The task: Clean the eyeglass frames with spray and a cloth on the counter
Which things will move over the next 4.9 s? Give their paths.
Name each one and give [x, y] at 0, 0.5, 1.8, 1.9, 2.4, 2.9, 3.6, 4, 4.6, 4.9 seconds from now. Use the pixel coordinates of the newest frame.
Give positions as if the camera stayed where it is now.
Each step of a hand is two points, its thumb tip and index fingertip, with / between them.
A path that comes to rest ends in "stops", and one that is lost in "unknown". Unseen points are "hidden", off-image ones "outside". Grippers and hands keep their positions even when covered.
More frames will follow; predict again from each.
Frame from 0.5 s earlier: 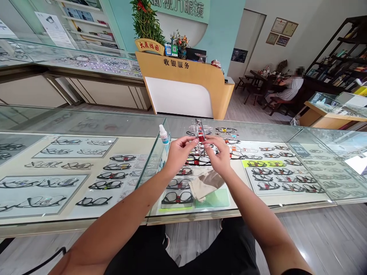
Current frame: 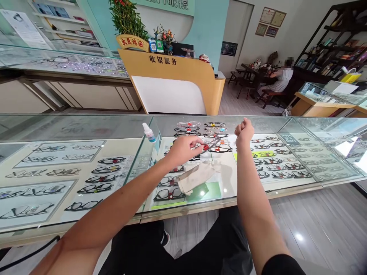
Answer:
clear-framed eyeglasses with red tag: [208, 146] [225, 157] [215, 157] stops
black-framed eyeglasses: [220, 149] [220, 149] [221, 146] [221, 145] [203, 134] [176, 130] [188, 137] [185, 131] [173, 125] [174, 123]
left hand: [203, 146]/[202, 147] [223, 155]/[222, 157] [218, 146]/[217, 147] [219, 146]/[218, 147] [203, 132]/[200, 135] [175, 128]/[175, 132] [185, 137]/[186, 138] [181, 132]/[181, 135] [171, 127]/[169, 130] [171, 127]/[171, 130]
right hand: [244, 115]/[247, 129] [252, 115]/[253, 128] [248, 113]/[247, 127] [250, 114]/[247, 127] [234, 118]/[240, 122] [194, 138]/[204, 135] [187, 140]/[199, 137] [194, 137]/[205, 135] [198, 132]/[209, 136] [196, 133]/[198, 138]

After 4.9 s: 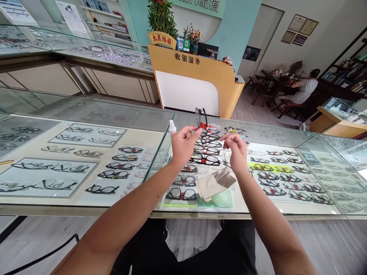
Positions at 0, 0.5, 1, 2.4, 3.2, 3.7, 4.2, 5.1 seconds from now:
black-framed eyeglasses: [202, 125] [209, 131] [209, 131] [219, 138] [231, 131] [225, 135] [215, 141] [224, 136]
small white spray bottle: [173, 128] [173, 128] [173, 128] [173, 128] [173, 126] [185, 133] [196, 141] [202, 146]
left hand: [201, 129]/[199, 131] [206, 134]/[204, 135] [206, 137]/[204, 139] [211, 140]/[211, 137] [181, 129]/[177, 127] [173, 111]/[188, 139] [198, 126]/[200, 147] [212, 142]/[201, 154]
right hand: [226, 139]/[226, 144] [211, 150]/[213, 131] [219, 146]/[226, 124] [214, 144]/[211, 138] [229, 137]/[219, 138] [224, 139]/[216, 141] [215, 144]/[205, 149] [226, 137]/[217, 141]

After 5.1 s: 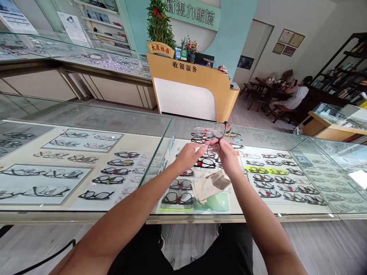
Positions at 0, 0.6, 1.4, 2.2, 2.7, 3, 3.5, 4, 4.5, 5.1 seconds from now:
black-framed eyeglasses: [218, 139] [225, 136] [226, 136] [231, 134] [238, 132] [233, 134] [227, 138] [226, 138] [233, 135] [216, 145]
small white spray bottle: [198, 149] [172, 131] [171, 132] [172, 136] stops
beige cleaning cloth: [211, 185] [211, 185] [211, 185] [221, 181] [207, 155] [205, 149] [204, 148] [207, 152] [209, 145] [202, 139]
left hand: [207, 145]/[197, 157] [179, 136]/[176, 133] [177, 136]/[172, 130] [217, 188]/[212, 187] [211, 150]/[209, 148] [205, 139]/[205, 141] [208, 143]/[207, 139] [205, 144]/[204, 145] [204, 142]/[209, 140] [196, 134]/[198, 134]
right hand: [220, 140]/[212, 144] [226, 136]/[218, 139] [228, 135]/[220, 139] [233, 132]/[225, 137] [240, 131]/[232, 134] [236, 133]/[228, 136] [230, 136]/[223, 142] [230, 137]/[223, 142] [237, 134]/[229, 138] [219, 144]/[211, 151]

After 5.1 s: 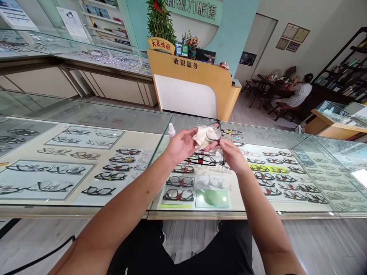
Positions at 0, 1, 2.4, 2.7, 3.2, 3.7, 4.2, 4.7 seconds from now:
black-framed eyeglasses: [216, 142] [208, 149] [209, 150] [212, 147] [213, 147] [212, 147] [209, 149] [209, 149]
left hand: [196, 131]/[198, 131] [206, 133]/[203, 128] [207, 134]/[206, 142] [211, 145]/[209, 139] [207, 139]/[206, 139] [207, 137]/[205, 140] [205, 135]/[203, 140] [209, 138]/[204, 140]
right hand: [220, 141]/[211, 149] [210, 147]/[202, 156] [209, 149]/[203, 161] [213, 147]/[207, 157] [212, 147]/[207, 156] [212, 147]/[207, 155] [210, 148]/[204, 156] [209, 149]/[204, 154]

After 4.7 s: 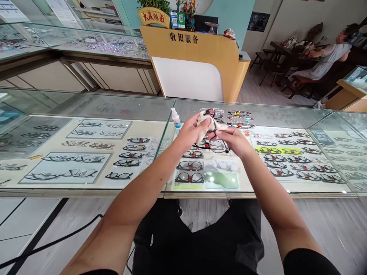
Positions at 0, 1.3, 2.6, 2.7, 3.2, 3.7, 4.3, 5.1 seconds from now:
black-framed eyeglasses: [214, 132] [217, 130] [217, 129] [218, 129] [220, 127] [223, 120] stops
beige cleaning cloth: [206, 125] [209, 124] [208, 123] [209, 122] [204, 121] [215, 138] stops
left hand: [214, 119]/[209, 122] [207, 108]/[211, 119] [213, 119]/[212, 121] [216, 123]/[212, 121] [203, 107]/[205, 116] [221, 126]/[218, 137] [229, 141]/[222, 133] [226, 133]/[221, 126]
right hand: [214, 132]/[209, 138] [219, 129]/[214, 136] [219, 129]/[213, 138] [219, 128]/[213, 137] [223, 126]/[216, 135] [226, 123]/[215, 126] [224, 122]/[215, 125] [221, 123]/[212, 129]

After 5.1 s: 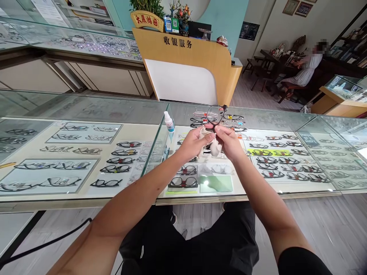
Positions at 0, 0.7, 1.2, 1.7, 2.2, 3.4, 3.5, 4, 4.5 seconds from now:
black-framed eyeglasses: [215, 125] [216, 125] [216, 125] [216, 124] [215, 126] [214, 126] [215, 126] [213, 126] [236, 115]
beige cleaning cloth: [210, 143] [210, 143] [209, 143] [210, 141] [209, 141] [208, 142] [208, 141] [209, 142] [215, 156]
left hand: [219, 137]/[214, 130] [217, 133]/[216, 129] [217, 136]/[214, 131] [218, 139]/[215, 133] [217, 141]/[214, 134] [213, 130]/[211, 138] [213, 134]/[212, 139] [215, 130]/[215, 132] [220, 148]/[213, 153]
right hand: [214, 127]/[205, 132] [216, 127]/[210, 132] [217, 127]/[211, 131] [217, 126]/[212, 129] [216, 127]/[210, 130] [216, 128]/[209, 129] [217, 126]/[209, 128] [215, 128]/[207, 130] [242, 113]/[232, 116]

